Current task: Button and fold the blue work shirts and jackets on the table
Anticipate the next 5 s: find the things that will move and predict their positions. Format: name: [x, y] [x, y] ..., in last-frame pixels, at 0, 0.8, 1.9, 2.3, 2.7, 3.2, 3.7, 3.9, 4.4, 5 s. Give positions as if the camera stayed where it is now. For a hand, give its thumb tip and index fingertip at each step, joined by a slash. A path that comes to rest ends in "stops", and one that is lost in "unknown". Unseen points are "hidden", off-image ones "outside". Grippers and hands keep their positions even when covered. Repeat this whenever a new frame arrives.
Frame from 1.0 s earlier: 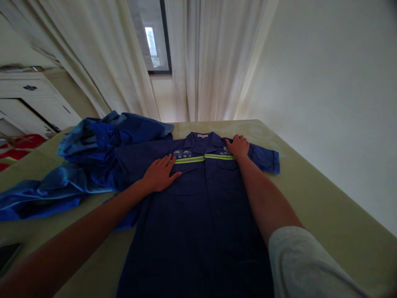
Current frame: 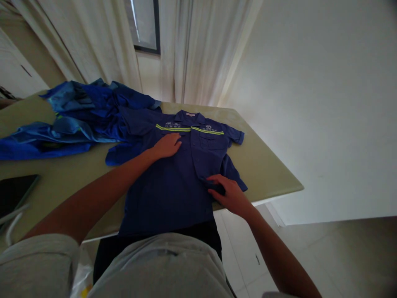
navy short-sleeved work shirt: [183, 164] [185, 165] [189, 168] [189, 166] [193, 157] [192, 160] stops
left hand: [180, 144]/[181, 139] [145, 225]/[153, 197] [174, 192]/[179, 183] [206, 162]/[202, 150] [203, 151]/[201, 141] [193, 162]/[196, 156] [203, 164]/[200, 169] [202, 162]/[198, 167] [203, 161]/[199, 167] [202, 170]/[203, 175]
right hand: [208, 192]/[206, 181] [252, 189]/[244, 178] [202, 189]/[204, 183] [204, 187]/[204, 185] [201, 170]/[201, 169] [204, 174]/[202, 175] [203, 172]/[202, 174] [203, 171]/[202, 173] [202, 171]/[206, 172] [207, 154]/[205, 154]

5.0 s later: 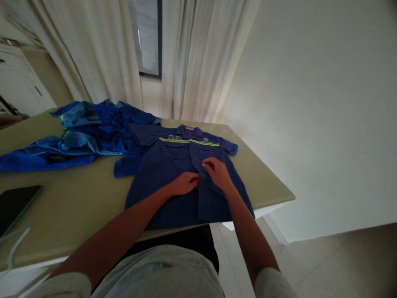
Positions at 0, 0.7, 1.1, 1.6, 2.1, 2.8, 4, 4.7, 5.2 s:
navy short-sleeved work shirt: [188, 173] [188, 175] [189, 174] [189, 175] [186, 184] [188, 184] [187, 184] [186, 179] [186, 174]
left hand: [198, 181]/[199, 186] [193, 162]/[194, 162] [192, 162]/[194, 161] [191, 162]/[195, 162] [190, 185]/[191, 171] [194, 158]/[195, 159] [194, 155]/[198, 156] [153, 136]/[149, 135] [140, 115]/[136, 113]
right hand: [202, 166]/[201, 165] [195, 167]/[194, 167] [195, 166]/[196, 167] [196, 166]/[196, 164] [194, 166]/[194, 163] [195, 162]/[194, 163] [196, 158]/[199, 160] [204, 148]/[207, 143] [202, 143]/[205, 138]

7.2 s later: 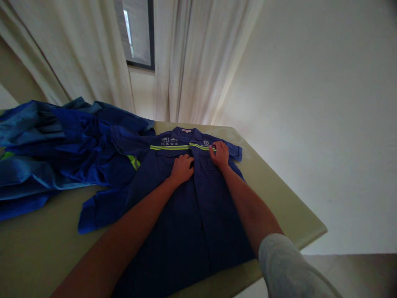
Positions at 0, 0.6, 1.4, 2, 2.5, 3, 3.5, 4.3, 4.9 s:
right hand: [209, 146]/[211, 147] [195, 167]/[195, 166] [202, 160]/[200, 161] [195, 167]/[195, 166] [195, 166]/[194, 165] [195, 165]/[194, 165] [194, 166]/[193, 165] [195, 163]/[194, 164] [192, 189]/[200, 186]

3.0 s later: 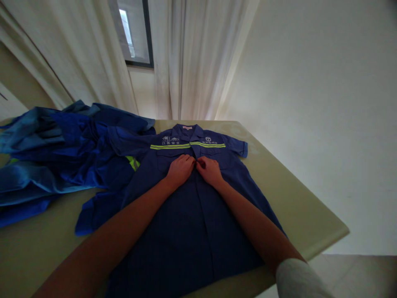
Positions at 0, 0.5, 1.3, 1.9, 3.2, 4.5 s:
left hand: [193, 162]/[193, 164] [192, 160]/[194, 157] [194, 162]/[194, 163] [195, 162]/[195, 162] [198, 184]/[200, 185] [198, 185]/[198, 184]
right hand: [197, 163]/[196, 162] [196, 163]/[195, 162] [197, 160]/[196, 161] [194, 187]/[202, 184] [205, 185]/[204, 184] [202, 184]/[202, 183]

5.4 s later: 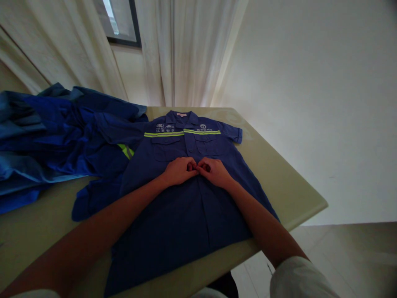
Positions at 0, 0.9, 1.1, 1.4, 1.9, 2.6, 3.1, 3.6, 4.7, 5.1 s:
left hand: [197, 172]/[195, 170] [196, 170]/[195, 169] [198, 169]/[197, 167] [199, 169]/[200, 167] [195, 171]/[202, 168] [203, 197]/[204, 196] [204, 193]/[205, 192] [202, 193]/[206, 192] [201, 198]/[205, 197] [204, 199]/[203, 199]
right hand: [198, 169]/[198, 170] [197, 168]/[198, 169] [198, 165]/[200, 167] [209, 154]/[205, 154] [208, 197]/[209, 193] [212, 194]/[211, 193] [215, 194]/[209, 197] [212, 195]/[209, 192] [210, 195]/[207, 193] [208, 198]/[205, 195]

